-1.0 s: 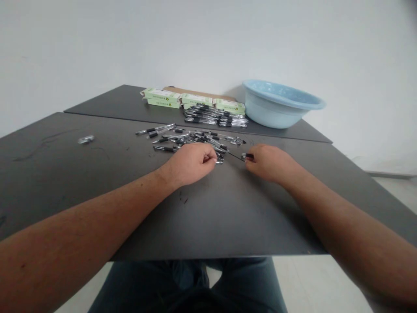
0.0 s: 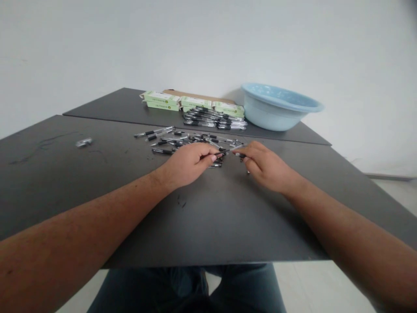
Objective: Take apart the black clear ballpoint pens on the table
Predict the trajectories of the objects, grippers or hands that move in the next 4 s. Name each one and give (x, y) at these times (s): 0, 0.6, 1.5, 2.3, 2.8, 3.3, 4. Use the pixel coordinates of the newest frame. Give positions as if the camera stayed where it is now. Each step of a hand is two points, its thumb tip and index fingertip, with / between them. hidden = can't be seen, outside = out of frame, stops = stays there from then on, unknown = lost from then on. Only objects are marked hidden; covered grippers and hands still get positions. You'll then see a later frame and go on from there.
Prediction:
clear ballpoint pen with black grip: (242, 155) (245, 152) (245, 153) (240, 159) (234, 164) stops
thin ink refill: (229, 151) (231, 152) (231, 153) (224, 158) hidden hidden hidden
left hand: (215, 157)/(219, 158) (208, 152)/(210, 152) (208, 153)/(209, 153) (212, 161)/(214, 156) (216, 164)/(215, 165) stops
right hand: (246, 159)/(232, 154) (248, 154)/(240, 150) (248, 155)/(240, 152) (242, 162)/(234, 158) (237, 166)/(229, 162) (239, 166)/(237, 166) (236, 169)/(236, 168)

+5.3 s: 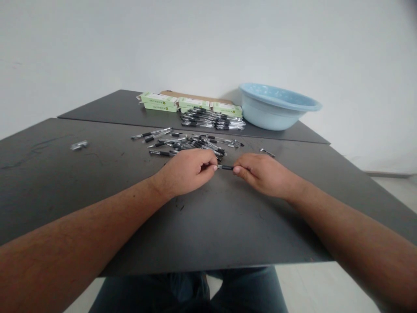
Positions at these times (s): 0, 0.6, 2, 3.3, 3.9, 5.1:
clear ballpoint pen with black grip: (232, 168) (232, 168) (232, 168) (232, 168) (232, 168) (242, 154)
left hand: (212, 166)/(214, 169) (213, 167)/(214, 169) (213, 167)/(214, 169) (213, 167)/(214, 169) (213, 168)/(214, 170) (213, 166)/(218, 158)
right hand: (235, 171)/(236, 175) (235, 170)/(237, 174) (235, 170)/(235, 170) (234, 171)/(236, 174) (235, 171)/(235, 175) (245, 157)/(242, 160)

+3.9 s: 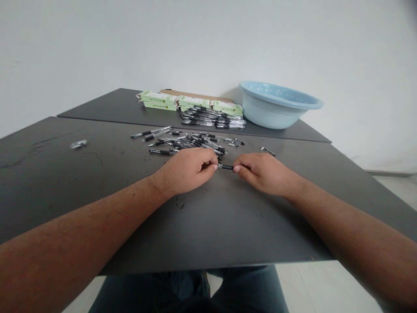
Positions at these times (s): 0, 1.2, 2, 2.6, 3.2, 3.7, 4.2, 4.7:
clear ballpoint pen with black grip: (232, 167) (243, 153) (250, 151) (248, 153) (245, 156) (249, 152) (243, 158) (241, 159)
small silver pen tip: hidden hidden (241, 158) (241, 158) (240, 160) (243, 159) (229, 163) (227, 166)
left hand: (213, 166)/(214, 168) (213, 165)/(219, 157) (212, 166)/(217, 161) (213, 167)/(217, 161) (213, 167)/(218, 162) (214, 167)/(219, 163) (225, 169)/(231, 165) (227, 169)/(227, 167)
right hand: (235, 170)/(236, 174) (245, 156)/(243, 159) (246, 156)/(243, 151) (244, 158)/(240, 154) (243, 160)/(240, 160) (245, 159)/(243, 157) (232, 167)/(234, 164) (230, 169)/(234, 167)

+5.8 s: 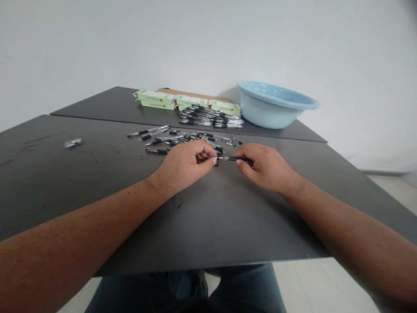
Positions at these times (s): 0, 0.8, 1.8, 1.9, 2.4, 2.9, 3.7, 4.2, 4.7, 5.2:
clear ballpoint pen with black grip: (238, 159) (233, 163) (231, 163) (231, 163) (230, 164) (232, 164) (233, 165) (231, 167) stops
left hand: (214, 160)/(215, 159) (215, 165)/(217, 164) (217, 165)/(217, 163) (217, 164)/(216, 167) stops
right hand: (239, 163)/(233, 161) (235, 167)/(228, 163) (233, 167)/(225, 163) (233, 168)/(225, 164) (234, 166)/(231, 165) (234, 169)/(232, 165) (234, 169)/(231, 164) (233, 169)/(230, 170) (231, 172)/(228, 169) (230, 172)/(225, 171)

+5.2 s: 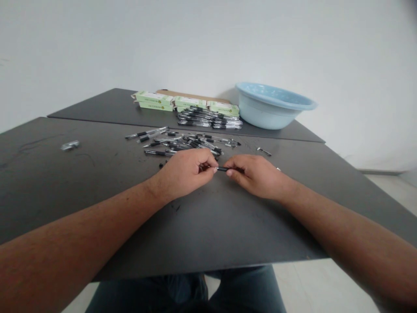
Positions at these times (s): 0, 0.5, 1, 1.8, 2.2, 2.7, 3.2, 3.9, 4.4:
clear ballpoint pen with black grip: (229, 170) (259, 131) (254, 157) (240, 163) (238, 166) (241, 156) (236, 161) (233, 164) (233, 165)
small silver pen tip: (216, 169) (252, 126) (242, 156) (233, 157) (230, 162) (231, 152) (224, 159) hidden hidden
clear pen cap with black clip: hidden (253, 164) (251, 162) (225, 169) (224, 171) (206, 154) (214, 159) (217, 162) (218, 164)
left hand: (211, 169)/(215, 170) (212, 164)/(214, 149) (210, 165)/(214, 154) (219, 180)/(223, 172) (215, 175)/(218, 173) (210, 158)/(209, 155) (212, 162)/(210, 158) (216, 166)/(215, 161) (217, 167)/(216, 163)
right hand: (229, 173)/(223, 172) (260, 137)/(258, 136) (254, 164)/(255, 163) (226, 174)/(230, 171) (226, 178)/(232, 174) (240, 161)/(234, 162) (237, 165)/(229, 164) (235, 167)/(226, 166) (234, 169)/(227, 167)

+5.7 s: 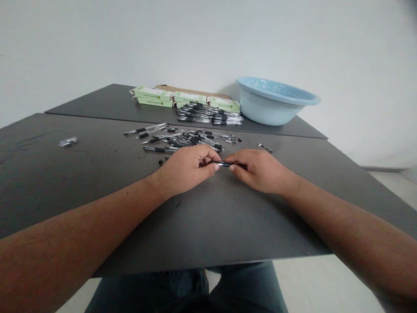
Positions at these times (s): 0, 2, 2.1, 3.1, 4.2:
clear ballpoint pen with black grip: (230, 164) (216, 94) (223, 91) hidden hidden
clear ballpoint pen with black grip: hidden hidden hidden (210, 132) (217, 148)
left hand: (217, 167)/(218, 162) (206, 158)/(212, 148) (207, 159)/(213, 150) (207, 160)/(213, 160) (193, 147)/(199, 146)
right hand: (232, 168)/(223, 165) (214, 99)/(213, 97) (222, 95)/(220, 93) (213, 137)/(212, 133) (228, 158)/(223, 157)

